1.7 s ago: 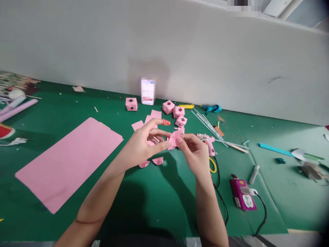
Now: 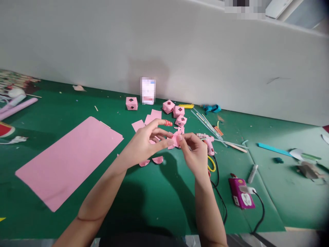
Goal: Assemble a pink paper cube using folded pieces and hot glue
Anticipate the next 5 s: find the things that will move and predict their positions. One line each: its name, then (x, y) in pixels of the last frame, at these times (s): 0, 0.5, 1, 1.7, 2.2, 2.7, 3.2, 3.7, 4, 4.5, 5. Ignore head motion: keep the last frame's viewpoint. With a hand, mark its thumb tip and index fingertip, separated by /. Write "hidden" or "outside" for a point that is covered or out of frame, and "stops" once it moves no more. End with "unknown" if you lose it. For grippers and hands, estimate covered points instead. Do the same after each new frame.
folded pink paper piece: (175, 139) (162, 152) (163, 148) (174, 141) (173, 139) (172, 145) (170, 137) (165, 134) (163, 133) (161, 130) (159, 130)
scissors with red and yellow handles: (210, 163) (210, 163) (210, 163) (210, 163) (210, 163) (210, 163) (210, 163) (196, 155) (196, 155) (210, 179) (182, 171)
left hand: (175, 142)/(170, 126) (170, 134)/(167, 125) (162, 134)/(162, 123) (171, 151)/(172, 127) (173, 147)/(170, 121) (173, 148)/(171, 121) (173, 139)/(172, 121) (166, 134)/(162, 116) (164, 133)/(162, 120) (164, 131)/(161, 118) (161, 132)/(162, 119)
right hand: (178, 135)/(176, 141) (186, 147)/(184, 152) (165, 153)/(160, 145) (179, 145)/(169, 138) (174, 147)/(171, 135) (174, 143)/(176, 135) (177, 137)/(174, 140) (203, 168)/(205, 160) (201, 164)/(204, 161) (238, 205)/(196, 190) (195, 192)/(167, 176)

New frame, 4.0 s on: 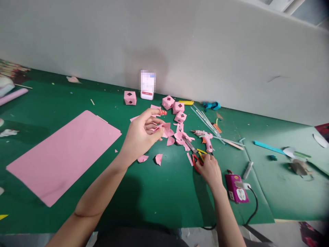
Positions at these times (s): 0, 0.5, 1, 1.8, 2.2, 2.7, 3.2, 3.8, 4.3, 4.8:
scissors with red and yellow handles: (195, 152) (210, 175) (183, 168) (182, 171) (180, 170) (180, 167) (181, 167) (183, 171) (178, 168) (176, 166)
left hand: (166, 129)/(163, 116) (166, 127)/(162, 114) (162, 128)/(163, 115) (163, 133)/(164, 120) (165, 133)/(165, 121) (163, 133)/(161, 121) (164, 131)/(160, 119) (163, 129)/(160, 119) (166, 127)/(161, 123) (166, 131)/(162, 124)
right hand: (199, 160)/(202, 157) (237, 201)/(195, 186) (196, 188)/(167, 173) (187, 176)/(178, 192) (187, 175)/(175, 191) (186, 172)/(176, 188) (181, 170)/(180, 189) (200, 217)/(174, 187) (186, 178)/(170, 186) (182, 172)/(171, 187)

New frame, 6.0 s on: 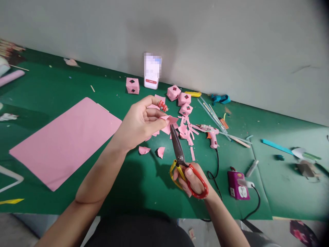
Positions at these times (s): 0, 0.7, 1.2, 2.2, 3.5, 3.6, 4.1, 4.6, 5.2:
folded pink paper piece: (170, 121) (169, 123) (171, 124) (166, 119) (171, 119) (172, 119) (167, 116) (166, 117) (163, 114)
scissors with red and yellow handles: (181, 162) (195, 164) (196, 170) (198, 167) stops
pink hot glue gun: (212, 132) (212, 132) (212, 132) (212, 132) (212, 132) (212, 132) (212, 132) (226, 131) (210, 114)
left hand: (171, 121)/(164, 111) (171, 125)/(165, 107) (174, 130)/(169, 110) (168, 124)/(166, 107) (170, 117)/(170, 104) (172, 117)/(171, 105) (165, 116)/(166, 101) (166, 116)/(163, 100) (164, 113)/(157, 94)
right hand: (186, 167)/(173, 180) (189, 168)/(195, 174) (192, 165)/(191, 166) (170, 122)/(169, 126) (175, 117)/(171, 123) (174, 116)/(171, 121) (225, 136)/(225, 141) (218, 134)/(224, 135) (194, 124)/(207, 126)

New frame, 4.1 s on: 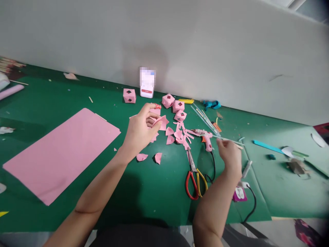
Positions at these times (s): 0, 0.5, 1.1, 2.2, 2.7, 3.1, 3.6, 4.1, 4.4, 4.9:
folded pink paper piece: (162, 123) (161, 124) (158, 121) (158, 124) (159, 124) (159, 123) (159, 124) (162, 127) (162, 128) (168, 134)
pink hot glue gun: (206, 137) (217, 134) (196, 119) (208, 121) (194, 121) (190, 124) (195, 123) (210, 120) (211, 130) (208, 137)
left hand: (160, 123)/(160, 110) (161, 122)/(158, 109) (158, 120)/(151, 104) (159, 122)/(154, 106) (160, 124)/(155, 107) (158, 123)/(153, 105) (161, 123)/(155, 107) (163, 127)/(157, 109) (163, 128)/(159, 110) (170, 130)/(162, 113)
right hand: (217, 139)/(219, 143) (211, 137)/(218, 138) (187, 129)/(199, 130) (199, 128)/(213, 132) (187, 130)/(200, 132) (185, 134)/(197, 133) (188, 132)/(201, 132) (199, 126)/(213, 129) (205, 134)/(212, 135) (180, 131)/(176, 132)

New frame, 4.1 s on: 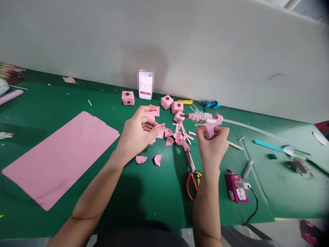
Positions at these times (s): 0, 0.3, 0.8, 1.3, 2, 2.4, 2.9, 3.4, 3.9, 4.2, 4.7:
folded pink paper piece: (160, 130) (160, 131) (166, 137) (166, 138) (166, 136) (164, 132) (164, 133) (169, 137) (167, 133) (167, 133) (166, 131)
pink hot glue gun: (208, 121) (210, 131) (206, 138) stops
left hand: (160, 129)/(155, 112) (161, 130)/(156, 112) (167, 132)/(160, 115) (170, 135)/(165, 118) (168, 135)/(166, 119) (163, 129)/(163, 118) (162, 129)/(164, 117) (171, 137)/(173, 120) (166, 131)/(170, 118) (164, 130)/(167, 117) (162, 128)/(167, 116)
right hand: (197, 128)/(211, 130) (204, 134)/(211, 135) (178, 133)/(175, 134) (167, 141)/(167, 141) (167, 136)/(169, 144) (164, 135)/(162, 140) (165, 134)/(164, 136) (168, 138)/(171, 142) (168, 135)/(168, 135) (170, 134)/(170, 136) (168, 133)/(164, 134)

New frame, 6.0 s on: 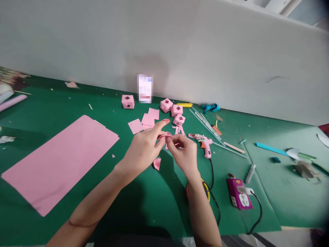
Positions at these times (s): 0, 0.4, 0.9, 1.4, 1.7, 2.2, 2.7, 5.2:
folded pink paper piece: (166, 137) (167, 138) (166, 137) (164, 136) (166, 136) (166, 136) (146, 123) (158, 134)
left hand: (161, 136)/(169, 123) (161, 136)/(168, 123) (163, 139)/(167, 121) (162, 137)/(164, 120) (164, 138)/(167, 122) (163, 137)/(167, 122) (144, 124)/(148, 115) (144, 150)/(147, 143)
right hand: (167, 139)/(166, 143) (168, 142)/(166, 144) (167, 141)/(164, 141) (164, 140)/(163, 141) (167, 142)/(166, 143) (167, 140)/(166, 142) (180, 139)/(178, 152) (173, 216)/(173, 210)

